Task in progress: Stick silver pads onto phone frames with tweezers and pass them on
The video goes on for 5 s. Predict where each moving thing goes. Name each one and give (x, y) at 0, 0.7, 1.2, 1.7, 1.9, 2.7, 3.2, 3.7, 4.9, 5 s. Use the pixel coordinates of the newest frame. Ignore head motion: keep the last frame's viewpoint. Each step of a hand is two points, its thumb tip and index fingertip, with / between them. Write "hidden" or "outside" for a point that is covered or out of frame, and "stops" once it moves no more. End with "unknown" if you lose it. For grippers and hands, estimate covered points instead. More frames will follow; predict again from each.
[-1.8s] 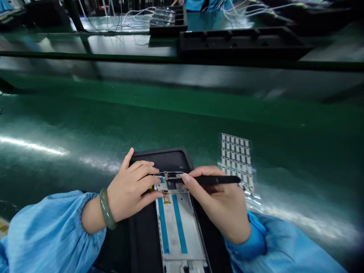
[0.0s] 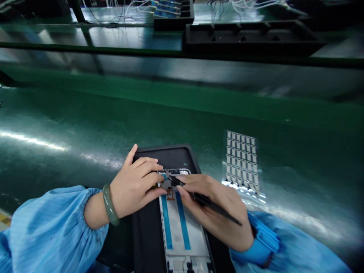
black tweezers: (205, 201) (215, 177) (206, 170) (203, 176) (202, 178) (203, 175) (203, 173) (199, 172) (197, 172) (196, 170)
left hand: (166, 188)/(163, 182) (165, 185)/(169, 179) (164, 185)/(170, 177) (166, 186)/(169, 179) (165, 185)/(168, 178) (164, 186)/(169, 175) (164, 186)/(169, 176) (165, 186)/(168, 176) (170, 199)/(169, 177) (170, 198)/(169, 177)
right hand: (182, 190)/(182, 190) (195, 168)/(200, 168) (185, 167)/(190, 164) (180, 172)/(184, 171) (181, 173)/(183, 172) (181, 170)/(184, 170) (180, 168)/(183, 168) (180, 168)/(180, 168) (177, 168)/(179, 168) (177, 167)/(177, 167)

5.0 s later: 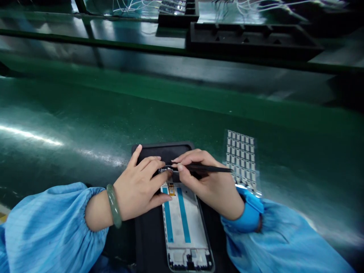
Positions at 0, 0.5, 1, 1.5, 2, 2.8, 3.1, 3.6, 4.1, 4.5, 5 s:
black tweezers: (200, 168) (193, 158) (200, 162) (200, 174) (193, 164) (196, 161) (198, 160) (193, 169) (203, 160) (206, 158) (220, 150)
left hand: (172, 195)/(172, 174) (170, 195)/(171, 174) (171, 195)/(172, 173) (172, 196)/(172, 173) (171, 195)/(171, 175) (172, 196)/(172, 173) (171, 196)/(171, 173) (172, 196)/(171, 173) (171, 195)/(171, 174) (170, 195)/(172, 174) (166, 190)/(170, 168)
right hand: (180, 164)/(181, 165) (177, 159)/(177, 160) (180, 161)/(181, 162) (178, 167)/(179, 169) (176, 161)/(175, 163) (179, 161)/(178, 162) (181, 160)/(180, 161) (178, 166)/(176, 168) (182, 160)/(183, 160) (184, 159)/(186, 158) (195, 144)/(200, 143)

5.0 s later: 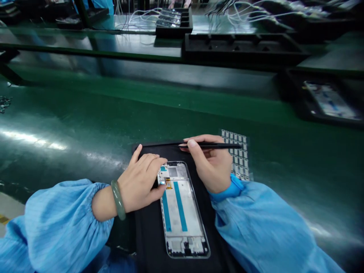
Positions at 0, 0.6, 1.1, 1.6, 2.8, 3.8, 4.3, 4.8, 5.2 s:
black tweezers: (210, 146) (215, 140) (210, 141) (207, 141) (208, 140) (192, 149) stops
phone frame with blue strips: (181, 207) (192, 192) (185, 191) (183, 194) (180, 214) (169, 203) (168, 206) (169, 211) (171, 211)
left hand: (164, 184)/(168, 163) (164, 184)/(175, 170) (159, 200)/(184, 210) (158, 206)/(179, 215) (164, 175)/(159, 159) (159, 157)/(158, 161) (153, 160)/(154, 163) (153, 164)/(154, 166) (152, 162)/(154, 167)
right hand: (189, 140)/(193, 140) (200, 132)/(201, 134) (196, 134)/(198, 135) (195, 135)/(198, 136) (193, 134)/(195, 137) (177, 147)/(179, 145) stops

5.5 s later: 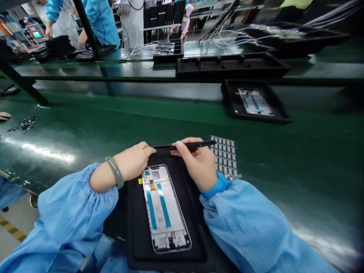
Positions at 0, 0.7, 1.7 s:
black tweezers: (187, 146) (285, 144) (281, 165)
phone frame with blue strips: (164, 206) (137, 148) (129, 92)
black tray: (166, 203) (138, 149) (133, 94)
left hand: (149, 158)/(157, 155) (164, 162)/(162, 156) (202, 176)/(209, 155)
right hand: (176, 142)/(180, 143) (257, 133)/(259, 136) (260, 157)/(264, 159)

